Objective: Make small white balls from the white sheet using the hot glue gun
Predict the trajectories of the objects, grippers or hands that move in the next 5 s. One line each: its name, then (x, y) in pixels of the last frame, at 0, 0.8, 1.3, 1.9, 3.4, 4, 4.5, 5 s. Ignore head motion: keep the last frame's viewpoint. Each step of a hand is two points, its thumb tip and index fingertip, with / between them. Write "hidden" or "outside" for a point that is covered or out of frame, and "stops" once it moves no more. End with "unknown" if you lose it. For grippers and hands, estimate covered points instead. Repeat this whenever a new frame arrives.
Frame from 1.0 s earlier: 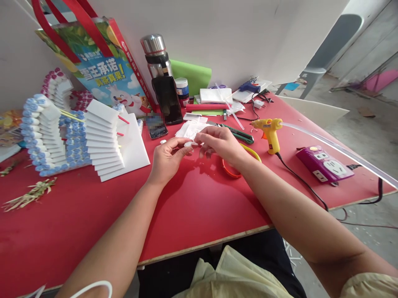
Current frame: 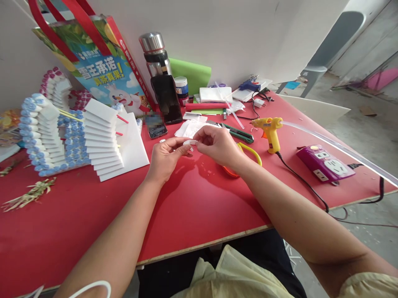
left hand: (193, 145)/(193, 140) (191, 145)/(192, 143) (190, 144)/(191, 140) (191, 145)/(191, 139) (192, 146)/(192, 139) (189, 143)/(187, 135) (186, 142)/(186, 135) (191, 145)/(191, 137)
right hand: (193, 144)/(196, 144) (196, 144)/(195, 147) (192, 143)/(196, 143) (197, 132)/(200, 145) (194, 147)/(192, 146) (193, 146)/(193, 152) (194, 142)/(190, 142) (195, 143)/(199, 148)

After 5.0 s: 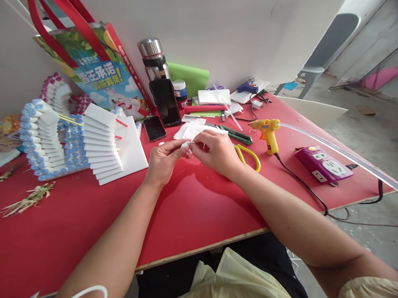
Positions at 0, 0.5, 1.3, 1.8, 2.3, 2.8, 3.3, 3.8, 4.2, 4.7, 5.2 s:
small rolled white strip: (186, 146) (187, 145) (188, 150) (189, 151) (189, 150) (189, 148) (185, 147) (196, 152) (188, 149) (180, 144) (181, 144)
yellow hot glue gun: (268, 130) (268, 130) (268, 130) (268, 130) (268, 130) (268, 130) (268, 130) (268, 130) (275, 127) (223, 138) (216, 145)
left hand: (189, 148)/(189, 140) (187, 147)/(188, 144) (187, 149)/(188, 149) (189, 151)/(190, 151) (194, 153)/(195, 148) (188, 149)/(189, 147) (185, 149)/(186, 148) (196, 155)/(196, 151) (191, 152)/(192, 148) (179, 144)/(177, 145) (180, 145)/(178, 147)
right hand: (193, 146)/(197, 151) (201, 147)/(193, 143) (197, 148)/(191, 150) (193, 147)/(194, 148) (194, 148)/(198, 150) (202, 131)/(205, 141) (241, 158)/(247, 168) (268, 144)/(274, 135) (260, 135)/(261, 138) (214, 143)/(216, 152) (209, 154)/(217, 165)

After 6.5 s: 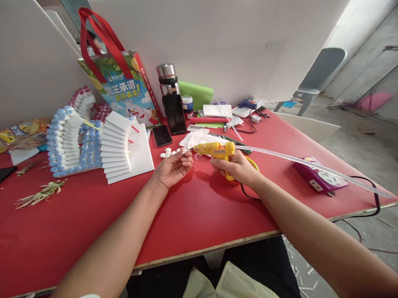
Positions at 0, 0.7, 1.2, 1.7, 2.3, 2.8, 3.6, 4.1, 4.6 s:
left hand: (184, 150)/(182, 151) (188, 153)/(188, 148) (188, 153)/(185, 151) (185, 150)/(181, 150) (187, 152)/(188, 148) (185, 150)/(182, 150) (191, 149)/(190, 144) stops

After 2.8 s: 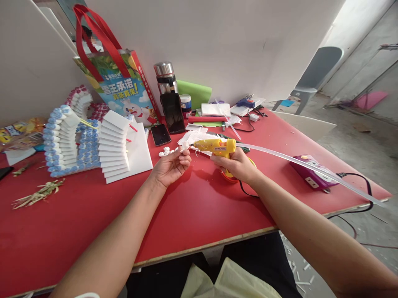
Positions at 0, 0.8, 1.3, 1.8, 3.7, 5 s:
small rolled white strip: (185, 147) (187, 145) (188, 146) (188, 146) (187, 146) (202, 157)
left hand: (183, 149)/(180, 149) (189, 147)/(188, 143) (191, 148)/(191, 142) (191, 147)/(191, 144) (188, 146)/(188, 144) (204, 156)/(204, 158)

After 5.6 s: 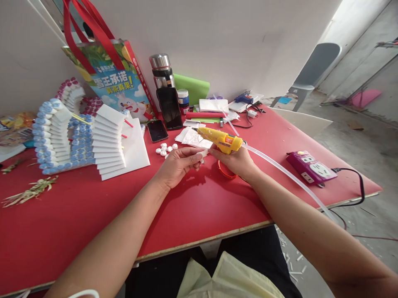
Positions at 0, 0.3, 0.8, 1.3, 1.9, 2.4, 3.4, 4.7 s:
small rolled white strip: (203, 154) (203, 154) (202, 151) (201, 154) (198, 155) (161, 129) (184, 145) (186, 145)
yellow hot glue gun: (223, 141) (222, 141) (224, 139) (225, 138) (234, 131) (233, 133) (214, 146) (215, 145)
left hand: (203, 155)/(206, 152) (205, 157)/(206, 153) (200, 154)/(202, 151) (199, 156)/(203, 155) (196, 156)/(199, 154) (160, 131)/(159, 136) (185, 145)/(185, 145) (187, 145)/(186, 145)
right hand: (210, 150)/(212, 152) (210, 151)/(209, 150) (211, 149)/(212, 150) (212, 150)/(214, 150) (222, 139)/(226, 141) (222, 143)/(226, 146) (204, 153)/(205, 148) (206, 151)/(206, 147)

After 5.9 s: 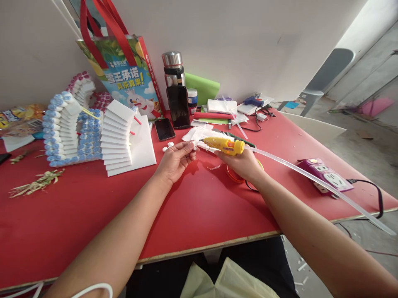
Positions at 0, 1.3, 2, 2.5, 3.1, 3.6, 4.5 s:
yellow hot glue gun: (227, 147) hidden (270, 137) stops
left hand: (196, 144)/(196, 144) (197, 145)/(199, 144) (199, 145)/(199, 144) (203, 148)/(202, 147) (204, 148)/(199, 146) (205, 149)/(198, 149) (205, 152)/(196, 152)

